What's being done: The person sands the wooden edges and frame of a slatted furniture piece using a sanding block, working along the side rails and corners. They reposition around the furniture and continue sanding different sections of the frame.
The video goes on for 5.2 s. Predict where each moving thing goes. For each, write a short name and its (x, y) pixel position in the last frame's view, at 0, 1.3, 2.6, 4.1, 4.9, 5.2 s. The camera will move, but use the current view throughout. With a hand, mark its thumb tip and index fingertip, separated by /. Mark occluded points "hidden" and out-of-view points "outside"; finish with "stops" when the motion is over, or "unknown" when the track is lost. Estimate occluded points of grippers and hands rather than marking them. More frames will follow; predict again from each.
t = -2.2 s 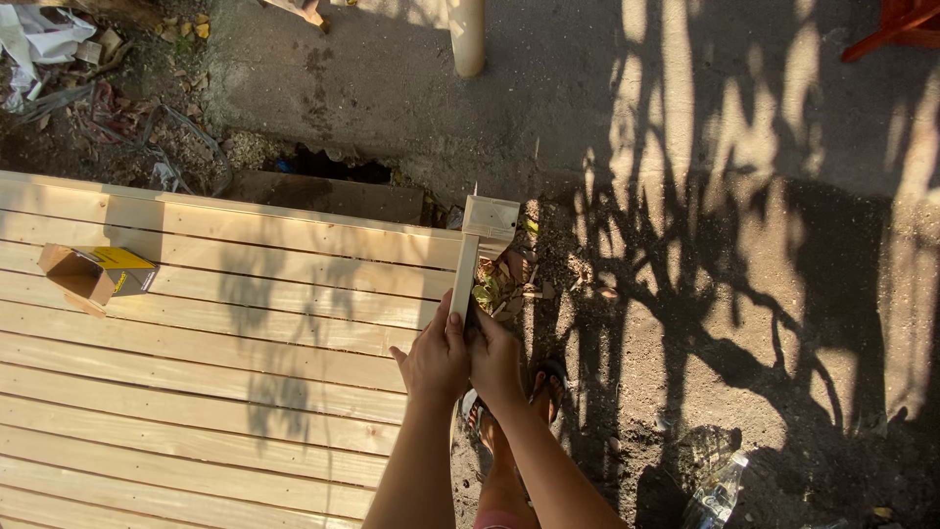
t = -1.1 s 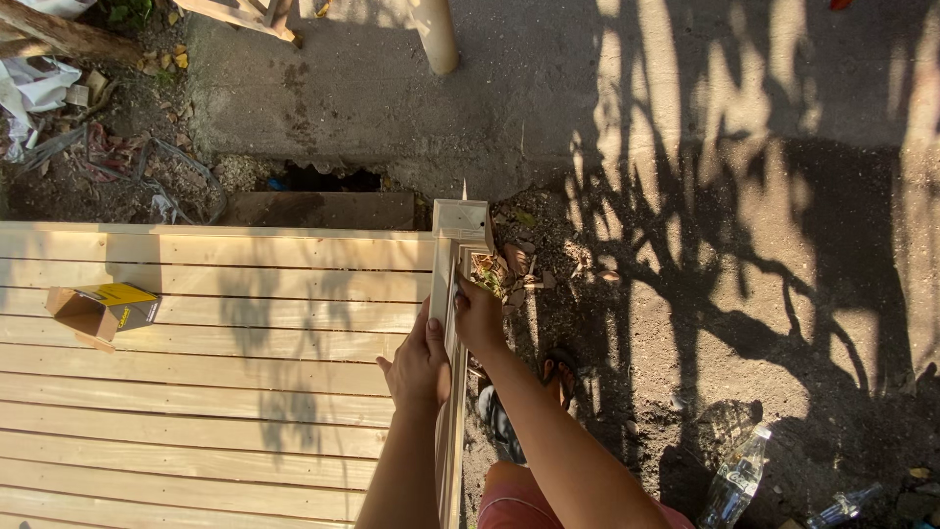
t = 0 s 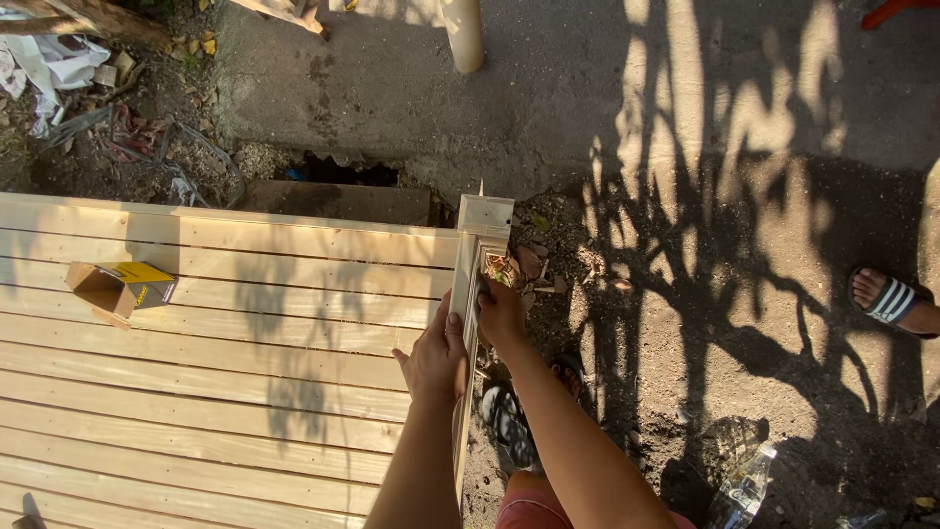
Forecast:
small sandpaper sanding block: (482, 288) (483, 266) (487, 240) (490, 317) (497, 296) (499, 310)
left hand: (453, 312)/(449, 287) (460, 310)/(454, 285) (462, 296)/(457, 273) (463, 360)/(460, 346) (469, 368)/(467, 352) (475, 366)/(465, 349)
right hand: (477, 290)/(467, 277) (484, 287)/(478, 256) (488, 247)/(486, 218) (484, 328)/(482, 337) (481, 298)/(485, 295) (484, 314)/(492, 322)

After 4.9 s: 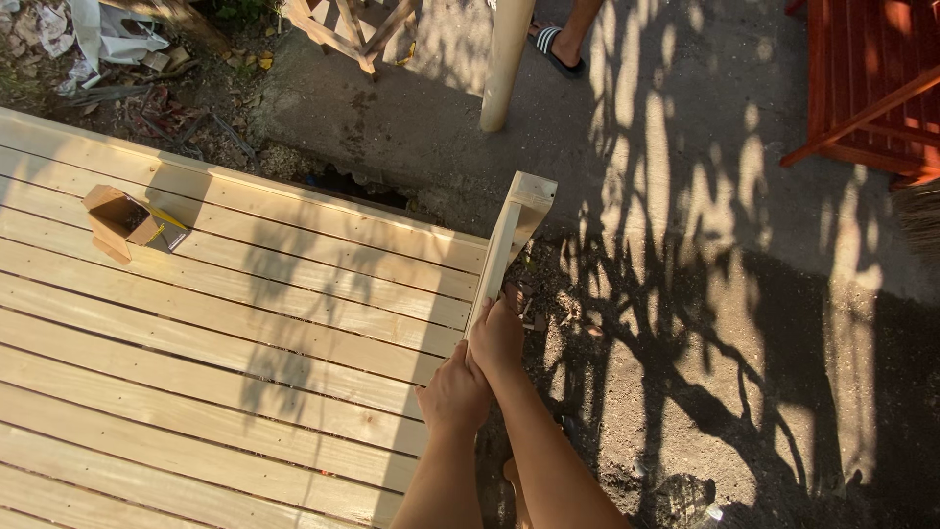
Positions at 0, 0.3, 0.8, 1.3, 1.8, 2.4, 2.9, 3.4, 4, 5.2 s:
small sandpaper sanding block: (501, 298) (499, 313) (508, 296) (509, 285) (512, 276) (508, 266) (501, 260) (489, 258) (503, 221) (496, 295)
right hand: (487, 296)/(488, 298) (486, 313)/(489, 325) (494, 300)/(496, 319) (506, 283)/(500, 300) (513, 276)/(495, 283) (508, 266)/(489, 271) (495, 268)/(500, 249) (487, 265)/(488, 242) (502, 224)/(503, 204) (485, 314)/(502, 306)

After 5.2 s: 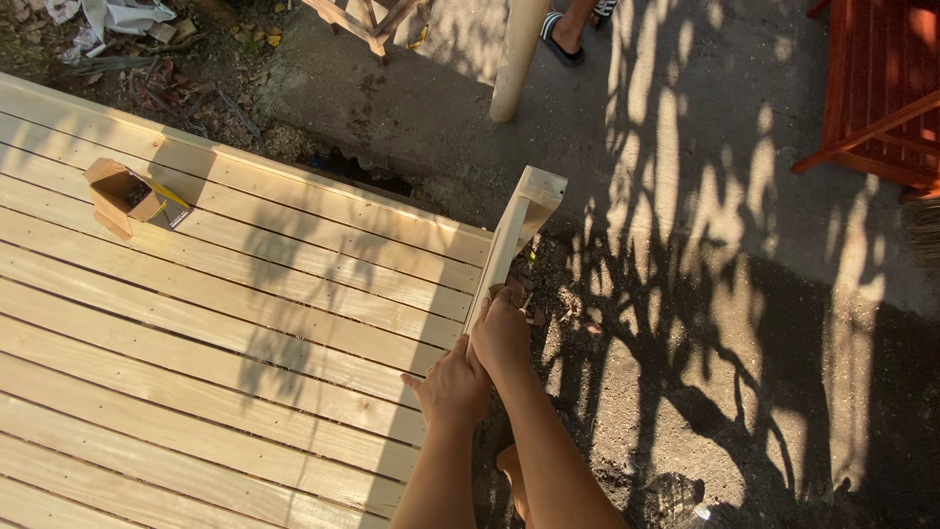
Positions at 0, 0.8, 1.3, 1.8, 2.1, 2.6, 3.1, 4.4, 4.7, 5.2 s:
small sandpaper sanding block: (498, 289) (502, 270) (496, 307) (497, 305) (505, 276) (521, 223) (501, 308) (518, 237) (501, 305) (523, 228)
left hand: (474, 347)/(466, 342) (475, 345)/(464, 340) (487, 363)/(468, 344) (493, 372)/(472, 356) (477, 346)/(466, 338) (477, 345)/(465, 341) (488, 364)/(465, 342) (478, 348)/(466, 344) (481, 358)/(465, 344) (474, 349)/(466, 349)
right hand: (485, 307)/(503, 300) (488, 280)/(523, 272) (479, 318)/(512, 306) (478, 327)/(515, 305) (488, 291)/(517, 285) (504, 242)/(540, 219) (487, 316)/(515, 301) (501, 243)/(535, 235) (485, 314)/(511, 299) (512, 230)/(517, 232)

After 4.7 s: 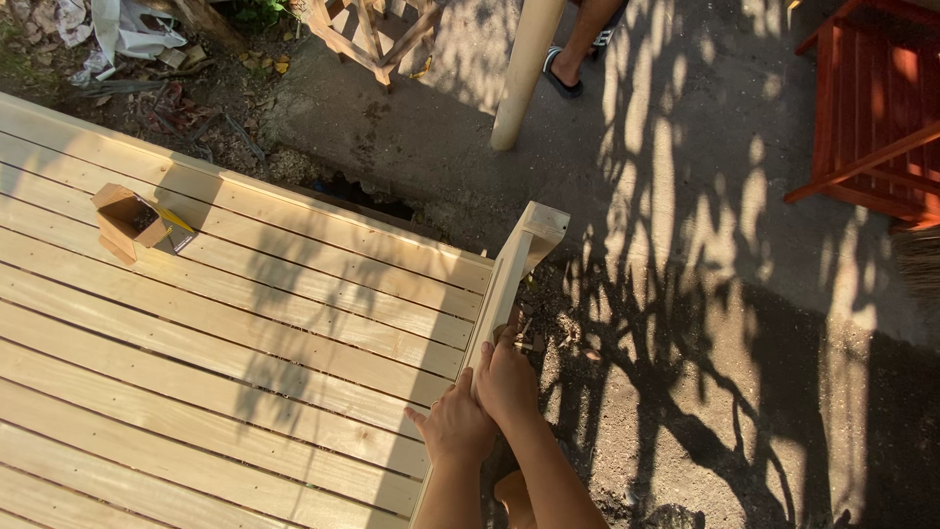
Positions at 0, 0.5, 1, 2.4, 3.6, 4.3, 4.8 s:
small sandpaper sanding block: (502, 332) (524, 256) (508, 309) (506, 315) (507, 306) (507, 318) (512, 289)
right hand: (486, 342)/(512, 326) (513, 257)/(518, 259) (507, 301)/(490, 311) (498, 312)/(479, 316) (499, 302)/(506, 312) (495, 312)/(504, 312) (493, 294)/(528, 284)

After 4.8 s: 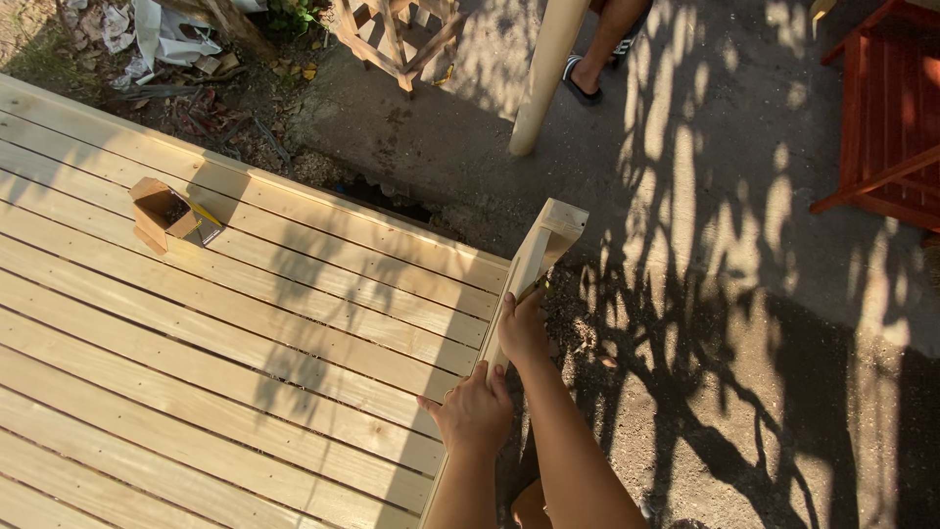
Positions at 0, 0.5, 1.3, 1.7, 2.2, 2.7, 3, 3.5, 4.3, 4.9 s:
small sandpaper sanding block: (529, 292) (525, 304) (513, 326) (514, 321) (528, 284) (533, 275) (521, 316) (532, 281) (517, 305) (502, 324)
right hand: (509, 297)/(545, 289) (504, 306)/(541, 297) (486, 324)/(527, 318) (487, 322)/(534, 307) (498, 283)/(538, 282) (506, 270)/(543, 272) (496, 315)/(533, 306) (507, 279)/(537, 278) (488, 307)/(528, 307) (501, 339)/(503, 312)

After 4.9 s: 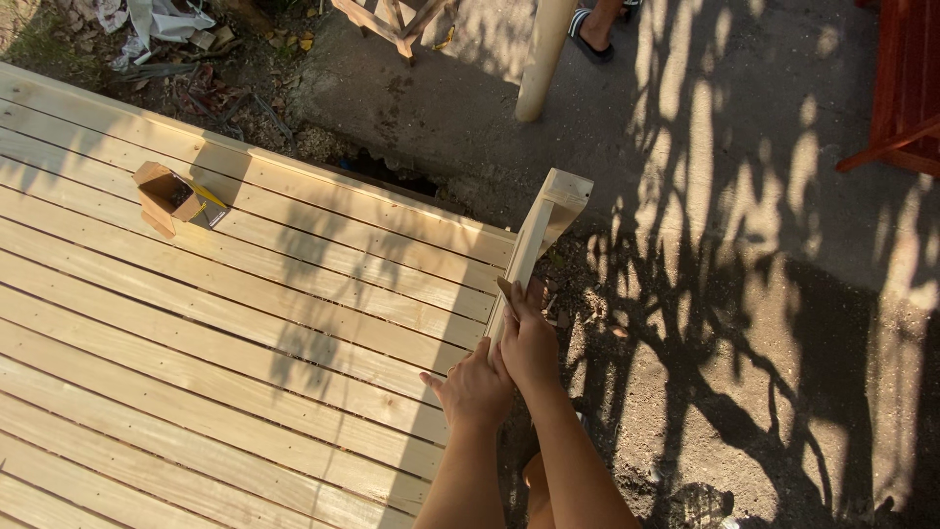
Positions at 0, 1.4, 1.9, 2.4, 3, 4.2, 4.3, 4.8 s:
small sandpaper sanding block: (508, 295) (533, 272) (525, 288) (518, 301) (500, 297) (496, 271) (483, 315) (497, 276)
left hand: (497, 347)/(485, 340) (493, 349)/(482, 345) (490, 344)/(479, 341) (489, 344)/(476, 340) (472, 343)/(470, 343) (460, 336)/(454, 335) (462, 337)/(457, 337) (462, 340)/(459, 341)
right hand: (507, 310)/(509, 283) (537, 270)/(518, 276) (521, 291)/(501, 295) (516, 303)/(492, 314) (501, 292)/(479, 302) (496, 276)/(474, 298) (486, 334)/(465, 331) (495, 283)/(475, 297)

